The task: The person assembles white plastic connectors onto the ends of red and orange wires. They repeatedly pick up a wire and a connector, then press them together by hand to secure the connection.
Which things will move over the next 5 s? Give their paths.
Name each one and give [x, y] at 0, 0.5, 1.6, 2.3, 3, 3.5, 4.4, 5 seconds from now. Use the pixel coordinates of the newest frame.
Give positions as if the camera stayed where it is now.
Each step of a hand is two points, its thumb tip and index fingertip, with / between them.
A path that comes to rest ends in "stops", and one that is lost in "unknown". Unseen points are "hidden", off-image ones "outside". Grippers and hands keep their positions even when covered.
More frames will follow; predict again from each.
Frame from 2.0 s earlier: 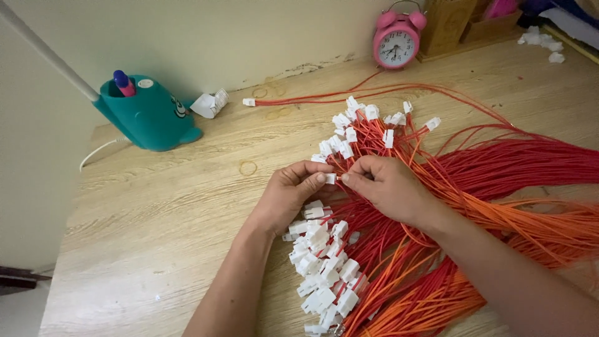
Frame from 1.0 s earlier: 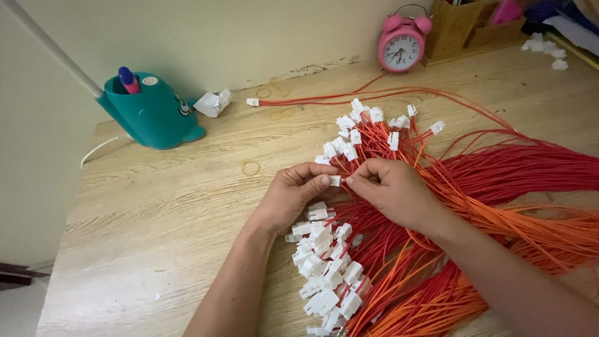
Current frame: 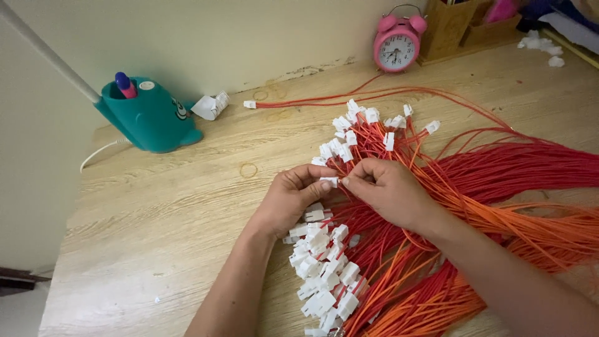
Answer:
white plastic connector with red wire: [330, 182] [329, 180] [334, 184] [329, 172] [326, 165] hidden hidden hidden
left hand: [331, 187]/[334, 174] [330, 184]/[334, 173] [336, 190]/[339, 176] [328, 177]/[326, 163] [320, 172]/[324, 159] [315, 164]/[323, 158] [323, 180]/[325, 169] [325, 178]/[324, 167]
right hand: [351, 180]/[353, 193] [351, 181]/[352, 192] [345, 183]/[348, 193] [340, 198]/[321, 198] [335, 206]/[339, 203] [342, 188]/[344, 189] [365, 253]/[356, 251] [364, 314]/[358, 299]

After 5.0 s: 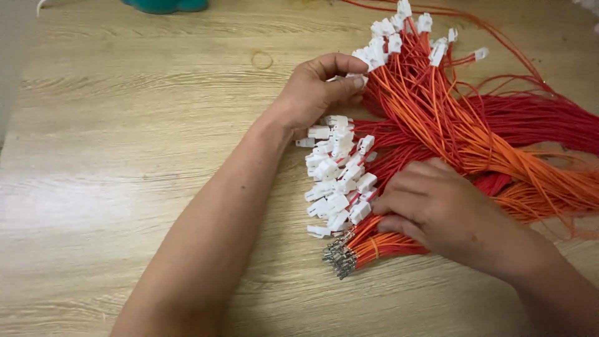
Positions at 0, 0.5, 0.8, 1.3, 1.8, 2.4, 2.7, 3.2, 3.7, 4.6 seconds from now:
white plastic connector with red wire: [358, 80] [363, 83] [362, 81] [364, 82] [364, 86] [363, 87] [364, 88] [366, 90] [369, 93] [374, 80]
orange wire with metal terminal: [374, 212] [414, 165] [419, 156] [399, 86] [398, 102] [398, 100] [397, 101] [398, 101] [399, 96] hidden
left hand: [361, 85]/[363, 71] [364, 94]/[371, 74] [362, 88]/[368, 72] [357, 82]/[365, 73] [356, 86]/[363, 78] [356, 86]/[363, 78] [357, 86]/[364, 79] [362, 89]/[368, 80] [367, 92]/[371, 83] [362, 70]/[371, 62]
right hand: [377, 226]/[374, 212] [429, 177]/[413, 161] [439, 153]/[419, 160] [395, 91]/[395, 92] [393, 102]/[389, 105] [395, 102]/[391, 105] [393, 102]/[390, 104] [391, 97]/[384, 100] [388, 97]/[381, 101] [373, 128]/[362, 130]

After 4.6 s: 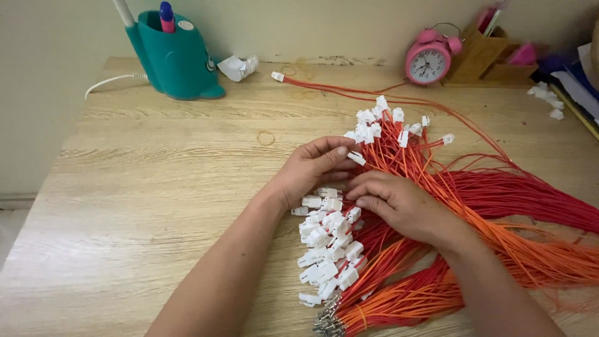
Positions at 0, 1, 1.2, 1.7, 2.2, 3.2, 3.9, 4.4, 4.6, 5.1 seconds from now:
white plastic connector with red wire: [357, 158] [366, 150] [366, 150] [366, 150] hidden hidden hidden hidden hidden hidden
white plastic connector with red wire: hidden [345, 145] [345, 145] [344, 147] [349, 153] [348, 153] [348, 156] [349, 155] [343, 152] [351, 157]
orange wire with metal terminal: hidden hidden hidden hidden [364, 269] [375, 187] [378, 178] [377, 178] [371, 177] [370, 170]
left hand: [346, 151]/[354, 144] [340, 151]/[346, 133] [340, 150]/[345, 136] [344, 149]/[347, 138] [350, 154]/[351, 146] stops
right hand: [357, 198]/[347, 199] [371, 169]/[365, 170] [368, 173]/[362, 169] [365, 175]/[361, 175] [369, 277]/[364, 270] [373, 196]/[381, 187] [384, 181]/[381, 193] [380, 179]/[379, 188] [378, 179]/[375, 189] [372, 169]/[370, 176]

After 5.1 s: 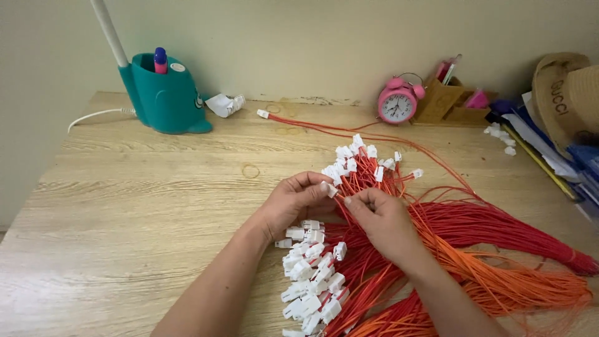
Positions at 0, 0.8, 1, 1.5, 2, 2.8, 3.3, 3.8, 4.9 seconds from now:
left hand: [329, 188]/[331, 182] [329, 187]/[332, 182] [332, 191]/[334, 183] [333, 198]/[330, 187] [333, 198]/[332, 187] [334, 200]/[333, 188] [334, 201]/[336, 190] [328, 197]/[333, 189] [321, 183]/[328, 174]
right hand: [350, 201]/[349, 208] [346, 203]/[345, 209] [349, 201]/[345, 204] [348, 202]/[346, 208] [344, 202]/[348, 212] [344, 204]/[345, 209] [343, 200]/[348, 213] [346, 201]/[352, 214] [337, 229]/[333, 229]

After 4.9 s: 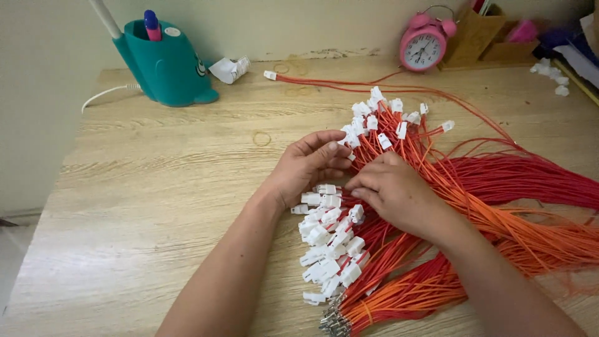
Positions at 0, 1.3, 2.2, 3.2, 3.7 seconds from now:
left hand: [335, 145]/[343, 134] [349, 162]/[352, 151] [349, 158]/[350, 152] [346, 158]/[347, 155] [346, 158]/[348, 157]
right hand: [356, 193]/[351, 193] [364, 175]/[357, 173] [371, 280]/[367, 265] [397, 274]/[372, 261] [403, 257]/[390, 258]

